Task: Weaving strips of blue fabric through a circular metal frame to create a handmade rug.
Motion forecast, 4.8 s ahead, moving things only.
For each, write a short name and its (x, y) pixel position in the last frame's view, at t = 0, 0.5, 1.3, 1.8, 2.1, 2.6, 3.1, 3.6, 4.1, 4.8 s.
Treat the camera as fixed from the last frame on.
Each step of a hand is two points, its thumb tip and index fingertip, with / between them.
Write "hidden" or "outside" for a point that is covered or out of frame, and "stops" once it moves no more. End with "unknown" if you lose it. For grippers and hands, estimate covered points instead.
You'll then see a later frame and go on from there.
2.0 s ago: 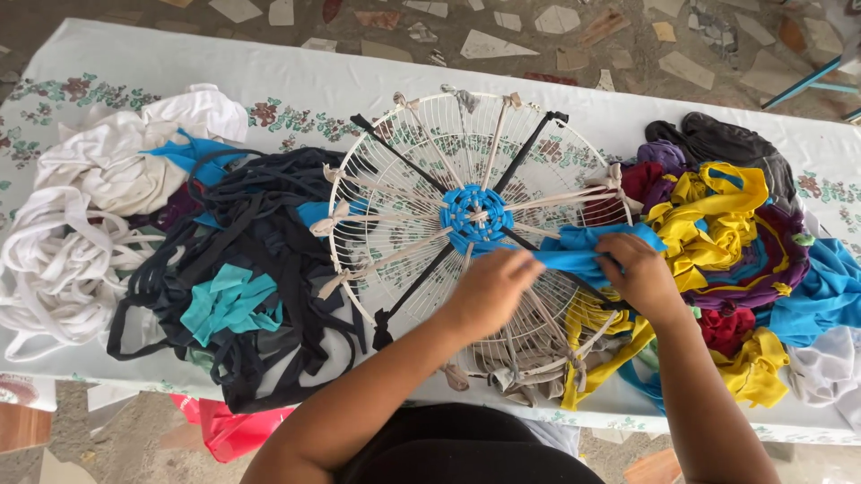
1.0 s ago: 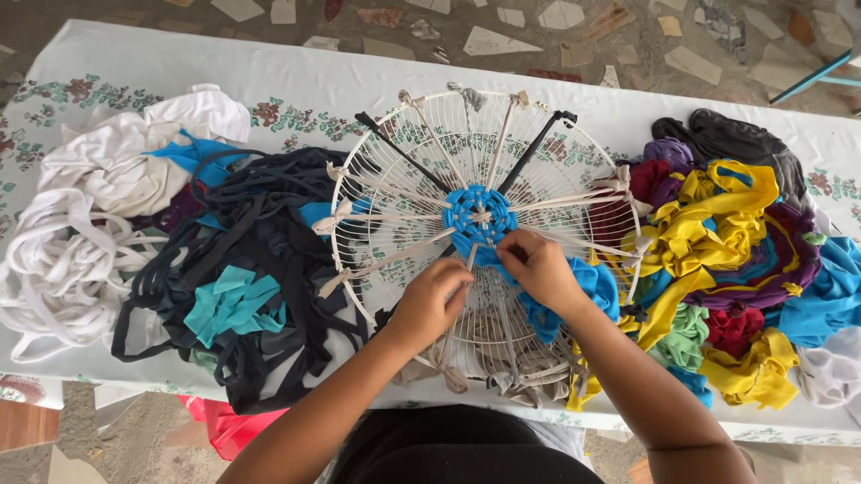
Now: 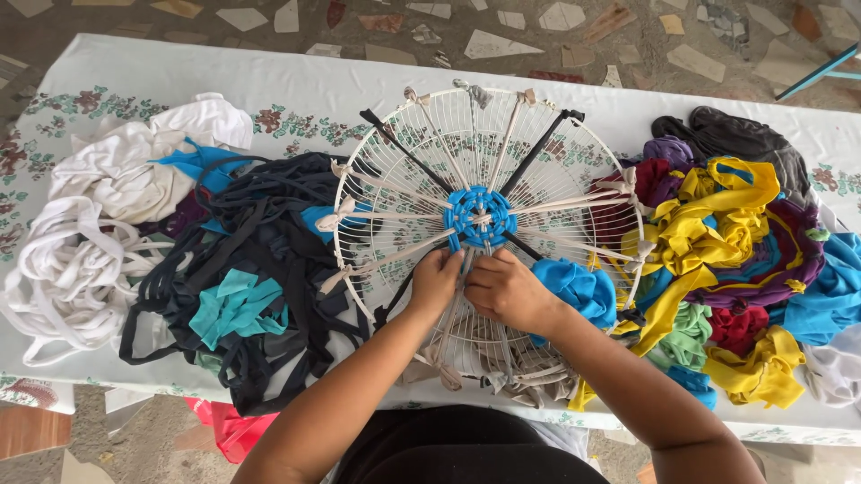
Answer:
round white wire weaving frame: (482, 219) (479, 220) (487, 212) (488, 209) stops
bunched blue fabric strip: (574, 292) (572, 295) (570, 298) (516, 314) (528, 298) (511, 309) (506, 286) (536, 285) (516, 289) (513, 278)
left hand: (459, 254)/(461, 261) (457, 256)/(463, 263) (473, 258)/(473, 267) (452, 240)/(451, 245) (527, 354)/(538, 255) (472, 323)/(495, 297) (500, 276)/(499, 247) (481, 304)/(472, 264) (482, 259)/(491, 238) (464, 254)/(463, 246)
right hand: (477, 305)/(476, 299) (476, 274)/(476, 262) (506, 244)/(499, 232) (527, 353)/(512, 291) (521, 304)/(516, 282) (512, 267)/(498, 261) (497, 305)/(478, 246) (566, 261)/(548, 246) (538, 278)/(521, 254) (520, 284)/(505, 257)

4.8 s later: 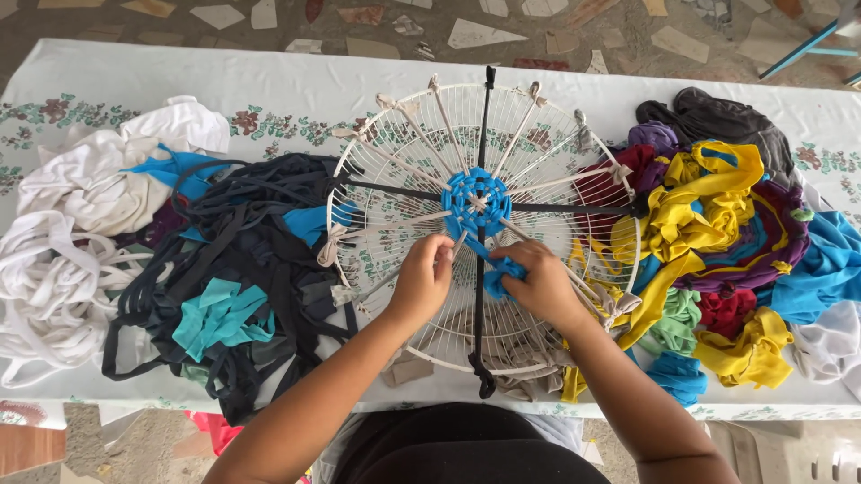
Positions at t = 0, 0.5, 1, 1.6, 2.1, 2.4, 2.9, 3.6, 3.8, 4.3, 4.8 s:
bunched blue fabric strip: (500, 274) (496, 300) (493, 300) (492, 330) (496, 314) (490, 311) (517, 300) (502, 309) (508, 312) (500, 312) (475, 304)
left hand: (451, 252)/(450, 244) (454, 233)/(457, 235) (457, 238)/(454, 243) (455, 234)/(455, 243) (453, 233)/(459, 237) (451, 235)/(452, 238) (522, 319)/(527, 235) (504, 334)/(492, 269) (510, 324)/(498, 269) (488, 300)/(487, 297) (487, 301)/(485, 267)
right hand: (508, 280)/(492, 254) (482, 285)/(487, 280) (479, 270)/(485, 261) (481, 299)/(478, 291) (501, 257)/(490, 240) (489, 315)/(487, 258) (518, 275)/(514, 251) (503, 309)/(488, 249) (507, 287)/(498, 238) (506, 270)/(500, 244) (483, 308)/(485, 230)

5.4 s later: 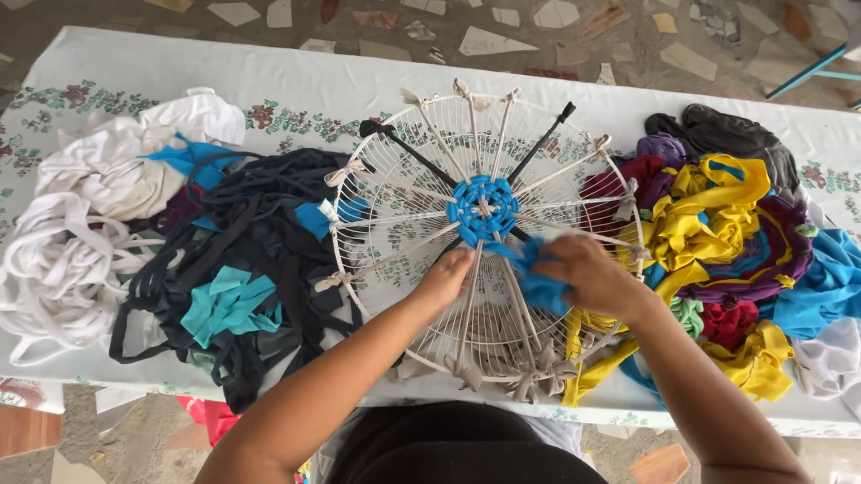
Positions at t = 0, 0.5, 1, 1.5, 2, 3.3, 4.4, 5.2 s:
bunched blue fabric strip: (540, 276) (535, 308) (531, 310) (527, 317) (527, 314) (525, 317) (524, 309) (523, 308)
left hand: (473, 255)/(476, 258) (465, 238)/(479, 246) (474, 250)/(473, 254) (470, 249)/(477, 251) (476, 252)/(482, 251) (470, 246)/(477, 244) (467, 247)/(476, 248) (474, 248)/(478, 243)
right hand: (550, 287)/(540, 262) (493, 259)/(492, 243) (490, 262)/(494, 255) (484, 283)/(490, 278) (492, 261)/(491, 248) (483, 266)/(488, 246) (485, 257)/(486, 248) (505, 259)/(501, 252)

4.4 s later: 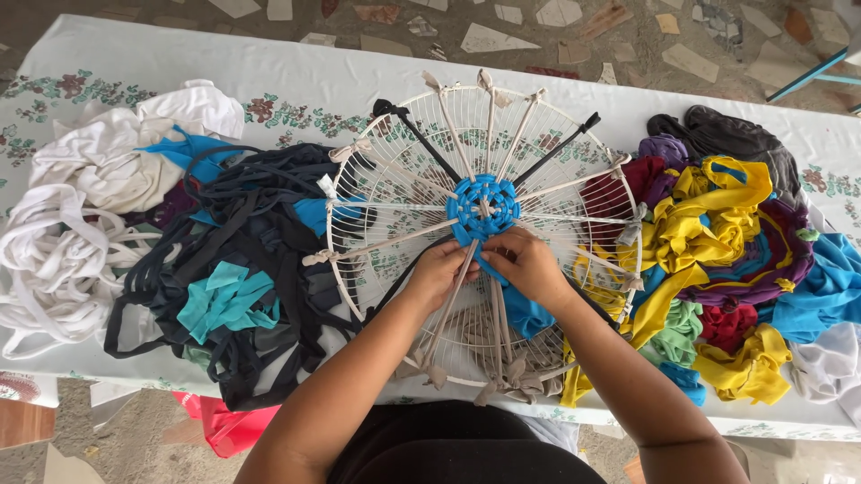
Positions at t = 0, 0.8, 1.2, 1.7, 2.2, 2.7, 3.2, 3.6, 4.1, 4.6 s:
bunched blue fabric strip: (525, 309) (523, 308) (524, 307) (566, 234) (580, 234) (537, 317) (532, 302) (531, 305) (512, 245) (478, 302)
left hand: (468, 246)/(477, 247) (476, 247)/(480, 242) (473, 244)/(480, 242) (474, 240)/(475, 239) (463, 244)/(464, 238) (439, 240)/(448, 240) (490, 277)/(491, 275) (468, 290)/(471, 288) (467, 263)/(475, 232) (466, 309)/(479, 285)
right hand: (486, 256)/(488, 247) (507, 259)/(503, 251) (513, 313)/(508, 281) (574, 263)/(569, 248) (502, 252)/(499, 246) (507, 273)/(498, 255) (520, 292)/(513, 270) (544, 316)/(523, 287) (529, 264)/(535, 250) (507, 269)/(493, 262)

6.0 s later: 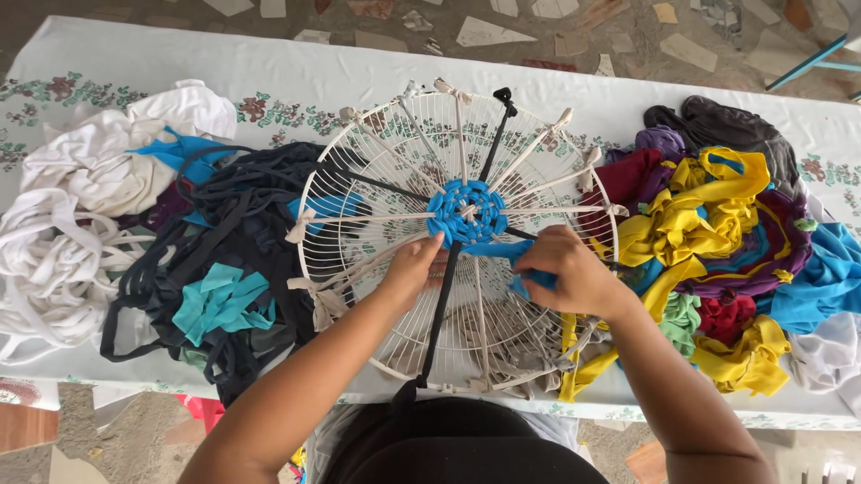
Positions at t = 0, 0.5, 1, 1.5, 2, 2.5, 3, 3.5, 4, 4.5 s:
bunched blue fabric strip: (527, 269) (522, 310) (525, 305) (542, 302) (516, 260) (488, 329) (493, 301) (526, 290) (523, 276) (539, 317)
left hand: (441, 236)/(449, 247) (451, 253)/(454, 251) (460, 254)/(459, 257) (449, 253)/(443, 259) (491, 297)/(488, 256) (470, 325)/(484, 311) (493, 303)/(498, 274) (463, 316)/(470, 296) (477, 279)/(480, 239) (520, 308)/(521, 294)
right hand: (532, 277)/(522, 270) (482, 271)/(478, 260) (512, 268)/(502, 251) (548, 303)/(535, 280) (534, 267)/(529, 258) (503, 276)/(487, 264) (490, 317)/(463, 252) (531, 275)/(521, 258) (527, 285)/(518, 260) (539, 263)/(532, 271)

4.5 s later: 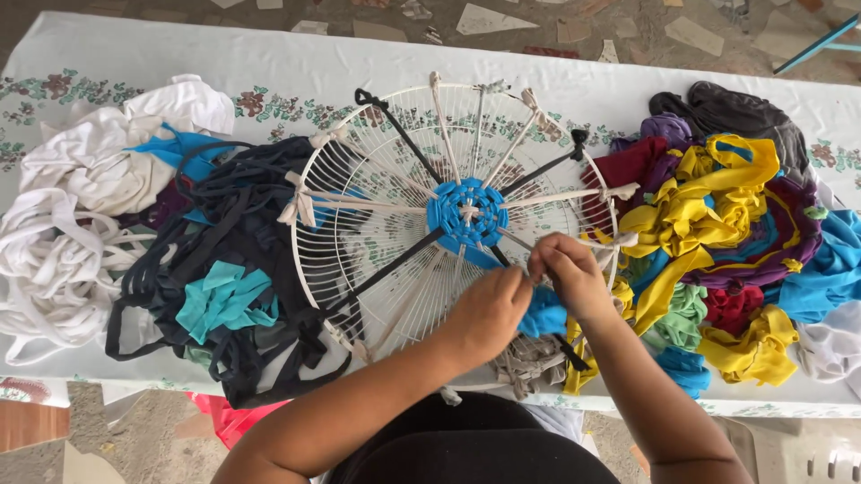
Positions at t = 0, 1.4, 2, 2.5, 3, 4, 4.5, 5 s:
bunched blue fabric strip: (542, 312) (526, 265) (509, 274) (504, 312) (499, 312) (522, 283) (521, 268) (524, 292)
left hand: (523, 303)/(525, 289) (447, 287)/(457, 250) (484, 309)/(486, 262) (485, 305)/(498, 286) (477, 296)/(479, 282) (477, 298)/(492, 261) (438, 264)/(443, 244) (500, 298)/(504, 273)
right hand: (542, 257)/(535, 266) (533, 272)/(523, 254) (498, 290)/(495, 277) (503, 260)/(490, 256) (487, 290)/(472, 245) (520, 255)/(503, 239) (525, 259)/(514, 238) (530, 248)/(516, 240)

